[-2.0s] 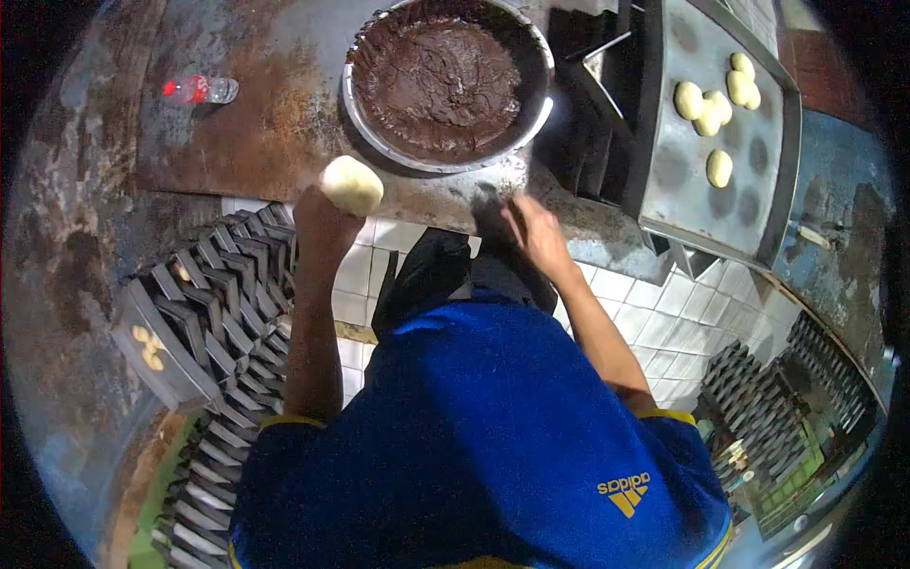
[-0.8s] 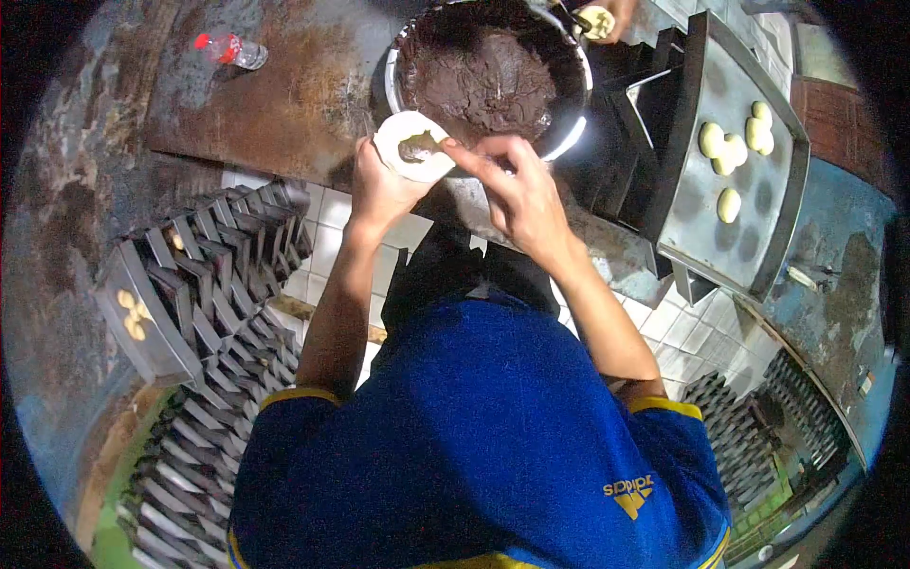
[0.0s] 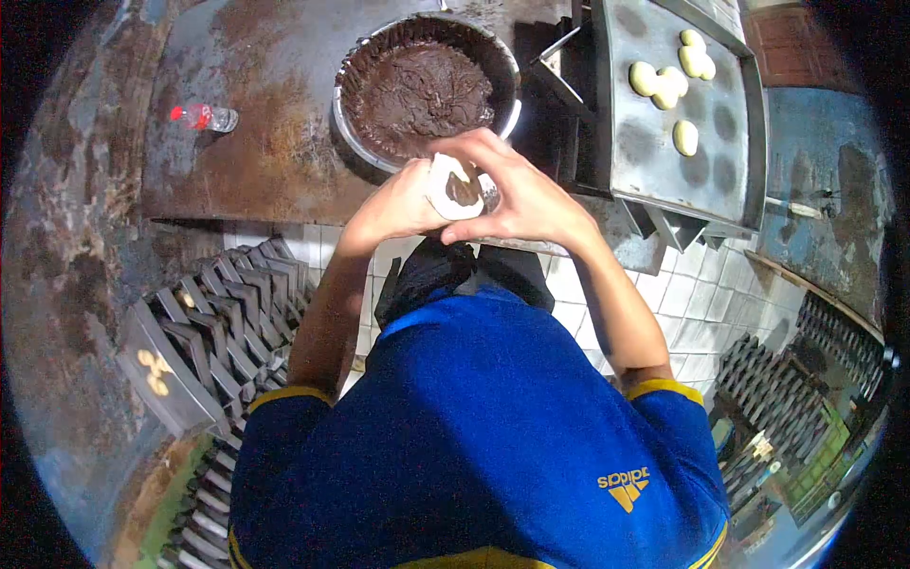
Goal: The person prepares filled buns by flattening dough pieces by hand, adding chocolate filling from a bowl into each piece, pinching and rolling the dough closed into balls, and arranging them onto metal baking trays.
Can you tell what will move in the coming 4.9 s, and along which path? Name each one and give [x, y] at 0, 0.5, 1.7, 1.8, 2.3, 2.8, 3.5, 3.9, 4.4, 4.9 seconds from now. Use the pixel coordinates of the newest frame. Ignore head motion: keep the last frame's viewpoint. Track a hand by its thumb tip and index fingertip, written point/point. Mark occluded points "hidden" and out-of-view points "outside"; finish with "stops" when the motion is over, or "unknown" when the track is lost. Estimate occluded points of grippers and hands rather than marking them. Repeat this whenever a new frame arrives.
pale dough ball: [456, 186] [448, 163] [583, 121] [595, 127] [707, 203] [664, 159] [639, 146] stops
pale dough ball: [685, 138] [685, 138] [685, 138] [685, 138] [685, 138] [685, 138] [685, 138] [683, 148] [679, 164] [601, 146]
left hand: [470, 213]/[465, 188] [456, 170]/[461, 165] [649, 134]/[623, 95] [676, 136]/[653, 101] [798, 234]/[803, 185] [700, 162]/[696, 124] [633, 182]/[609, 135] [652, 180]/[641, 145] [671, 156]/[661, 143] [574, 87]/[597, 116]
right hand: [449, 223]/[448, 148] [468, 179]/[458, 131] [646, 144]/[625, 113] [657, 170]/[642, 124] [769, 214]/[741, 176] [707, 182]/[704, 146] [668, 119]/[634, 103] [683, 138]/[667, 104] [699, 177]/[689, 153] [621, 114]/[615, 122]

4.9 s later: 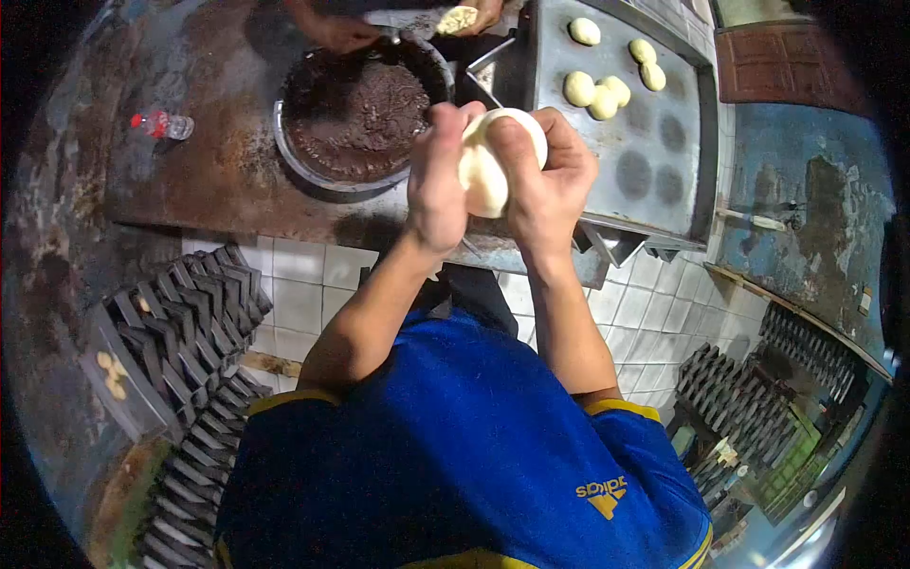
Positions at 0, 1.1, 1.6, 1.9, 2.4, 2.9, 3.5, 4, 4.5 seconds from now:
metal spoon: [471, 246] [441, 225] [383, 146] [378, 161] [377, 153] [292, 183] [425, 212] [446, 227] [464, 240]
pale dough ball: [495, 159] [265, 195] [246, 211] [232, 214] [245, 209] [265, 199] [290, 170] [333, 183] [309, 169]
left hand: [439, 102]/[483, 128] [255, 199]/[277, 181] [259, 221]/[258, 201] [242, 216]/[243, 202] [260, 210]/[260, 195] [289, 198]/[280, 183] [310, 177]/[303, 157] [365, 200]/[366, 170] [328, 176]/[348, 147]
right hand: [496, 124]/[497, 133] [451, 242]/[452, 228] [385, 154]/[392, 152] [387, 156]/[389, 154] [382, 155]/[380, 152] [307, 179]/[295, 175] [427, 221]/[427, 208] [332, 223]/[339, 138] [329, 193]/[346, 145]

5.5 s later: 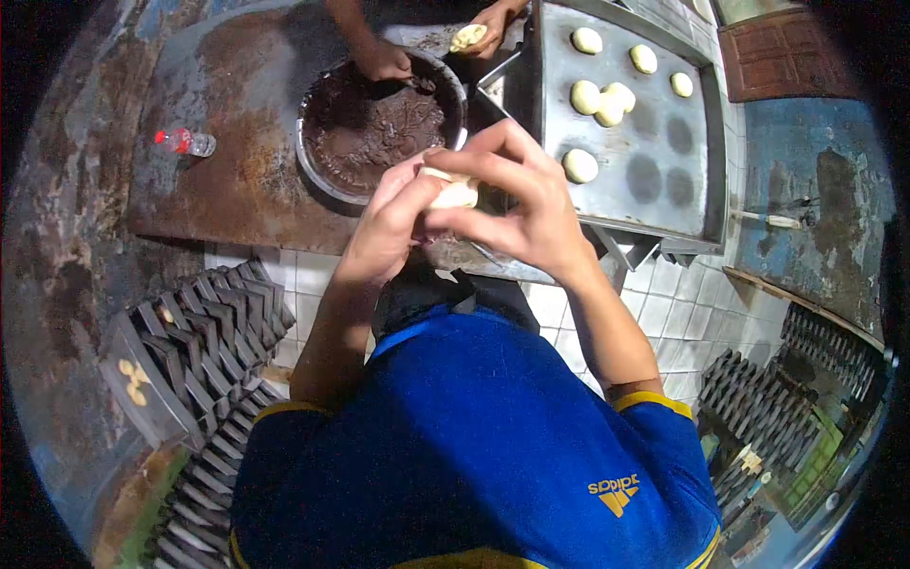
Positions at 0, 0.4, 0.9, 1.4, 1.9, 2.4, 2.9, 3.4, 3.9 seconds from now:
pale dough ball: [451, 191] [553, 166] [685, 221] [676, 196] [646, 183] stops
pale dough ball: [620, 97] [620, 97] [620, 97] [620, 97] [620, 97] [617, 98] [680, 150] [603, 126] [471, 139]
left hand: [443, 172]/[467, 165] [609, 162]/[580, 128] [756, 260]/[764, 187] [698, 206]/[701, 164] [657, 223]/[646, 164] [660, 174]/[651, 155] [648, 134]/[637, 128] [610, 80]/[611, 111] [419, 83]/[432, 92]
right hand: [441, 219]/[442, 160] [593, 194]/[577, 165] [732, 247]/[709, 198] [717, 230]/[712, 188] [648, 202]/[651, 156] [642, 114]/[631, 83] [710, 173]/[690, 150] [623, 141]/[623, 128] [474, 79]/[457, 95]

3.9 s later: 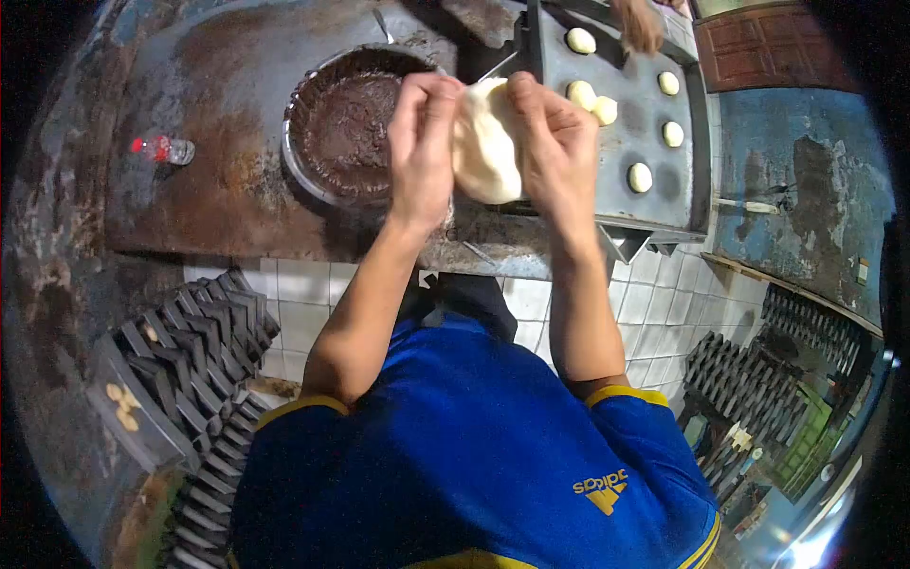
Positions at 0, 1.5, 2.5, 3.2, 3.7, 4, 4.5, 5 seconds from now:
metal spoon: [479, 253] [361, 179] [315, 201] [460, 238] [469, 261] stops
pale dough ball: [486, 142] [264, 248] [288, 224] [328, 194] [394, 221] [368, 218] [371, 198] [377, 200]
left hand: [449, 84]/[459, 95] [272, 246]/[263, 236] [313, 231]/[288, 206] [342, 202]/[336, 189] [393, 256]/[403, 223] [385, 255]/[387, 209] [373, 198]/[386, 180] [363, 194]/[373, 184]
right hand: [513, 85]/[488, 100] [377, 178]/[365, 173] [331, 197]/[312, 193] [462, 256]/[459, 232] [391, 276]/[373, 195] [386, 221]/[377, 203] [378, 237]/[371, 142] [377, 209]/[376, 182]

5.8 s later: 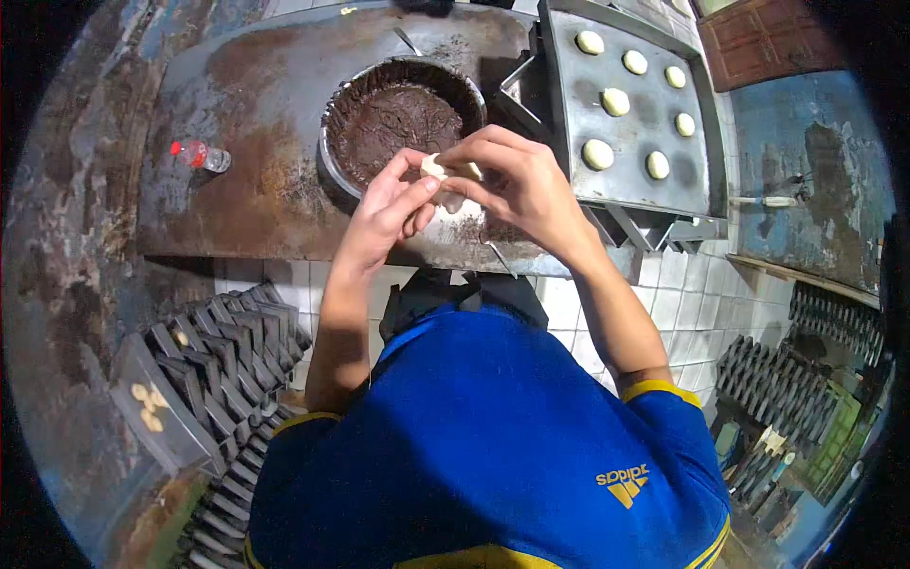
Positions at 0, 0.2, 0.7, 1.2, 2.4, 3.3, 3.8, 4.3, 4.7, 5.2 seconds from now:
pale dough ball: [448, 175] [460, 173] [595, 183] [668, 175] [715, 156] [786, 215] [742, 189] [734, 170] [720, 170] [704, 171]
left hand: [430, 182]/[435, 168] [477, 184]/[475, 167] [588, 177]/[587, 168] [672, 183]/[662, 172] [745, 161]/[733, 134] [823, 234]/[832, 194] [753, 204]/[744, 156] [738, 207]/[751, 147] [652, 173]/[631, 119] [558, 168]/[531, 142]
right hand: [456, 186]/[450, 158] [485, 181]/[475, 153] [615, 206]/[613, 165] [705, 206]/[712, 160] [742, 182]/[723, 156] [793, 234]/[788, 203] [775, 214]/[777, 181] [742, 180]/[741, 161] [688, 179]/[691, 145] [638, 117]/[636, 104]

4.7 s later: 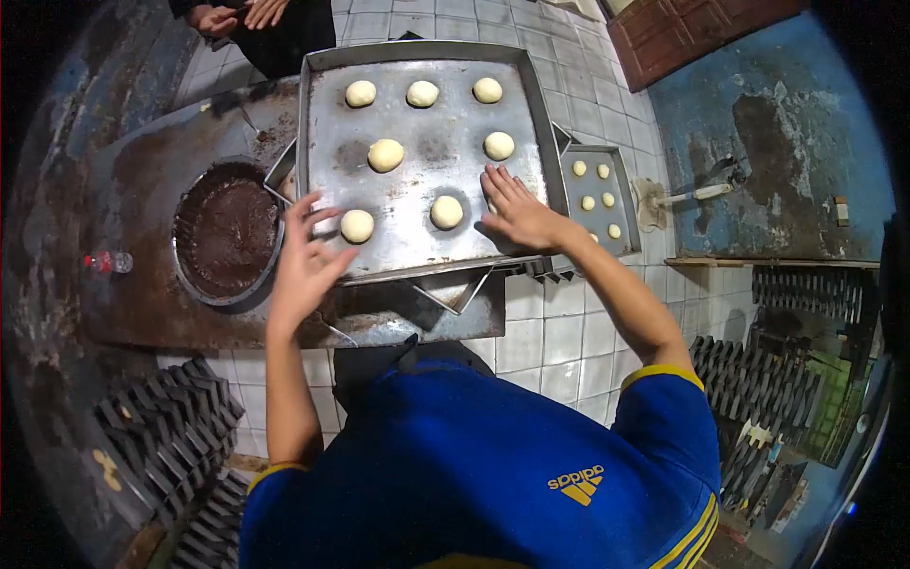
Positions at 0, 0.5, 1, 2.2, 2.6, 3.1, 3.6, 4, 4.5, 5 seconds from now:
metal spoon: [338, 331] [338, 331] hidden [300, 322] [218, 267] [233, 278] [181, 302] [297, 321] [225, 347] hidden
pale dough ball: [385, 155] [382, 153] [269, 221] [187, 332] [174, 341] [174, 337] [190, 305] [203, 306] [198, 317] [187, 315]
left hand: [352, 250]/[318, 196] [236, 284]/[215, 266] [207, 203]/[245, 211] [192, 340]/[183, 323] [173, 341]/[166, 333] [174, 344]/[162, 331] [186, 308]/[177, 297] [198, 316]/[198, 300] [195, 348]/[197, 319] [158, 327]/[170, 302]
right hand: [487, 217]/[491, 172] [393, 167]/[387, 153] [240, 240]/[247, 219] [291, 332]/[292, 321] [222, 267]/[213, 261] [228, 281]/[229, 278] [194, 319]/[172, 306] [278, 330]/[281, 308] [176, 339]/[177, 312] [144, 363]/[128, 296]

